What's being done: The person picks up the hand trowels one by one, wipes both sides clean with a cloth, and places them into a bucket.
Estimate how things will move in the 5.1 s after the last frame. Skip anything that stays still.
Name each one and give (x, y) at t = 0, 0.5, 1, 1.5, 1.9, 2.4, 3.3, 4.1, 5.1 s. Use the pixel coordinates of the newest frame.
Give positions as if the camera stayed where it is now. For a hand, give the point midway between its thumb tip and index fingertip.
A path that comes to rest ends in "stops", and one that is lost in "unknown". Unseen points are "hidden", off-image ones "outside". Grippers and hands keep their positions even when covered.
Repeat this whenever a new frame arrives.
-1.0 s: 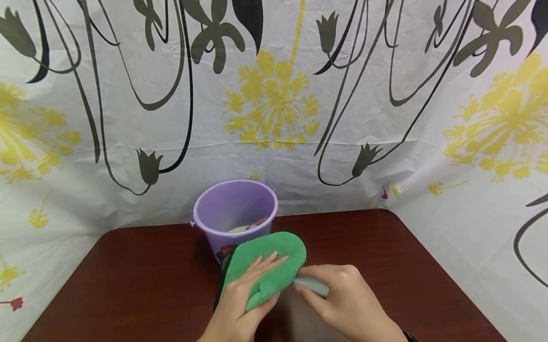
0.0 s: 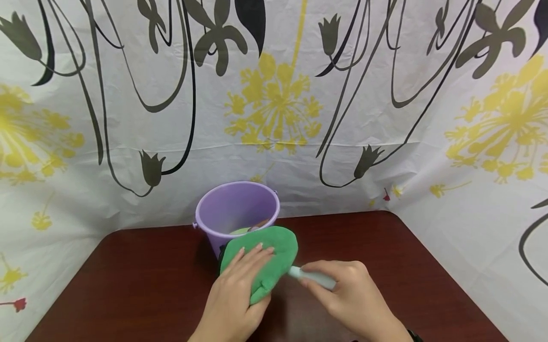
green cloth with black trim: (263, 256) (259, 249) (259, 254) (270, 259) (280, 272) (285, 273) (264, 252) (259, 249) (286, 274)
light blue hand trowel: (294, 272) (294, 265) (302, 264) (304, 264) (317, 265) (321, 264) (298, 261) (300, 263) (323, 262)
left hand: (272, 273) (262, 262) (259, 262) (279, 280) (297, 300) (303, 298) (272, 270) (269, 266) (308, 295)
right hand: (304, 280) (313, 277) (321, 276) (320, 274) (320, 271) (318, 269) (315, 272) (319, 275) (319, 265)

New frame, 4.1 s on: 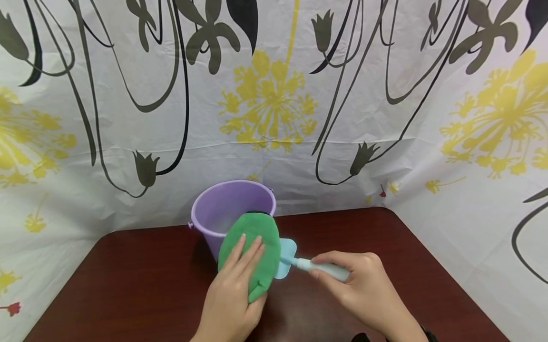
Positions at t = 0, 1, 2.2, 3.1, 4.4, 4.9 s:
green cloth with black trim: (254, 249) (282, 274) (251, 255) (235, 273) (253, 289) (249, 284)
light blue hand trowel: (295, 262) (319, 260) (292, 263) (284, 261) (263, 271) (263, 272)
left hand: (265, 266) (304, 294) (259, 261) (223, 242) (225, 238) (220, 241)
right hand: (315, 273) (315, 264) (312, 273) (308, 272) (287, 281) (288, 283)

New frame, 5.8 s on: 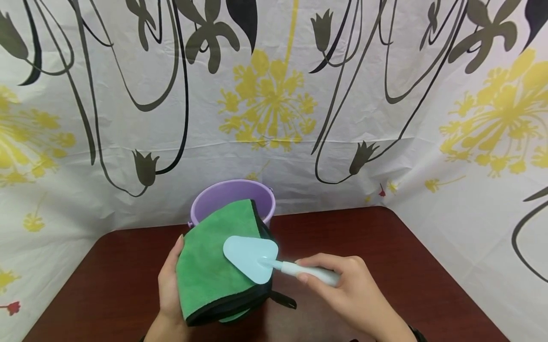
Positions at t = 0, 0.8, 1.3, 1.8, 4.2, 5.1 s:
green cloth with black trim: (221, 266) (219, 262) (242, 281) (256, 289) (227, 267) (264, 280)
light blue hand trowel: (277, 265) (278, 263) (272, 266) (265, 268) (278, 259) (278, 252)
left hand: (189, 245) (191, 239) (222, 241) (232, 256) (204, 240) (264, 281)
right hand: (299, 276) (301, 275) (295, 277) (291, 280) (301, 270) (300, 264)

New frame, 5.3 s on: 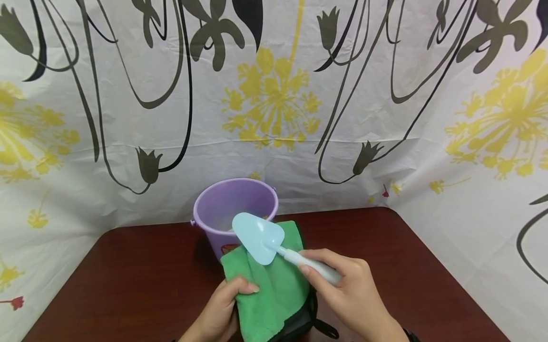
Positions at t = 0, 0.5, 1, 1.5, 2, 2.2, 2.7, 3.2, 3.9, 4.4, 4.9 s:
green cloth with black trim: (270, 282) (269, 285) (263, 281) (248, 273) (221, 258) (219, 257) (237, 268) (270, 281) (263, 280) (245, 273) (230, 266)
light blue hand trowel: (281, 251) (278, 250) (277, 252) (274, 255) (271, 261) (269, 261) (267, 258) (277, 247) (274, 250) (270, 256) (272, 262)
left hand: (269, 286) (263, 286) (250, 273) (233, 259) (210, 246) (208, 247) (228, 259) (266, 281) (251, 268) (230, 254) (216, 249)
right hand: (303, 264) (301, 266) (297, 270) (296, 272) (294, 277) (292, 277) (290, 275) (298, 266) (295, 268) (293, 273) (294, 277)

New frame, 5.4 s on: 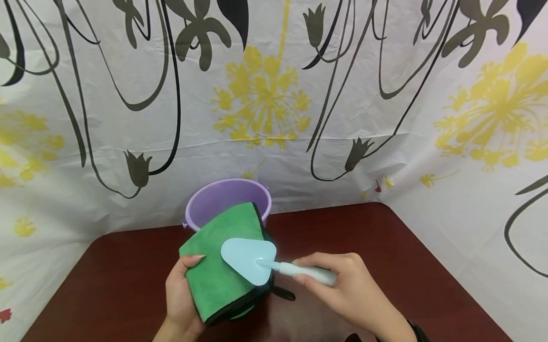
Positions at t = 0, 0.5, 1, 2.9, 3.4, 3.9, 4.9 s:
green cloth with black trim: (223, 266) (227, 268) (212, 261) (137, 280) (139, 285) (150, 285) (150, 286)
light blue hand trowel: (273, 265) (274, 248) (281, 219) (264, 204) (252, 206) (244, 207) (232, 216)
left hand: (208, 249) (207, 242) (187, 236) (120, 255) (125, 261) (143, 261) (133, 278)
right hand: (298, 276) (298, 258) (302, 228) (274, 204) (260, 205) (250, 206) (240, 213)

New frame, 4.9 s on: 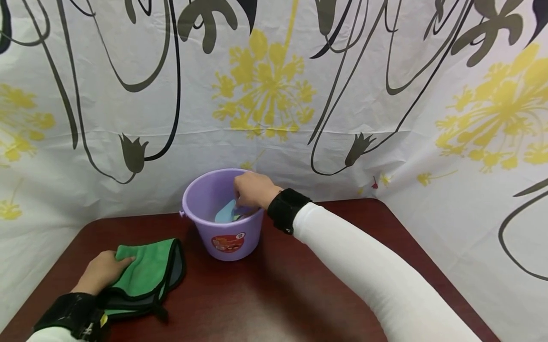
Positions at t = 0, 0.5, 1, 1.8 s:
left hand: (127, 267) (123, 252) (121, 253) (117, 249)

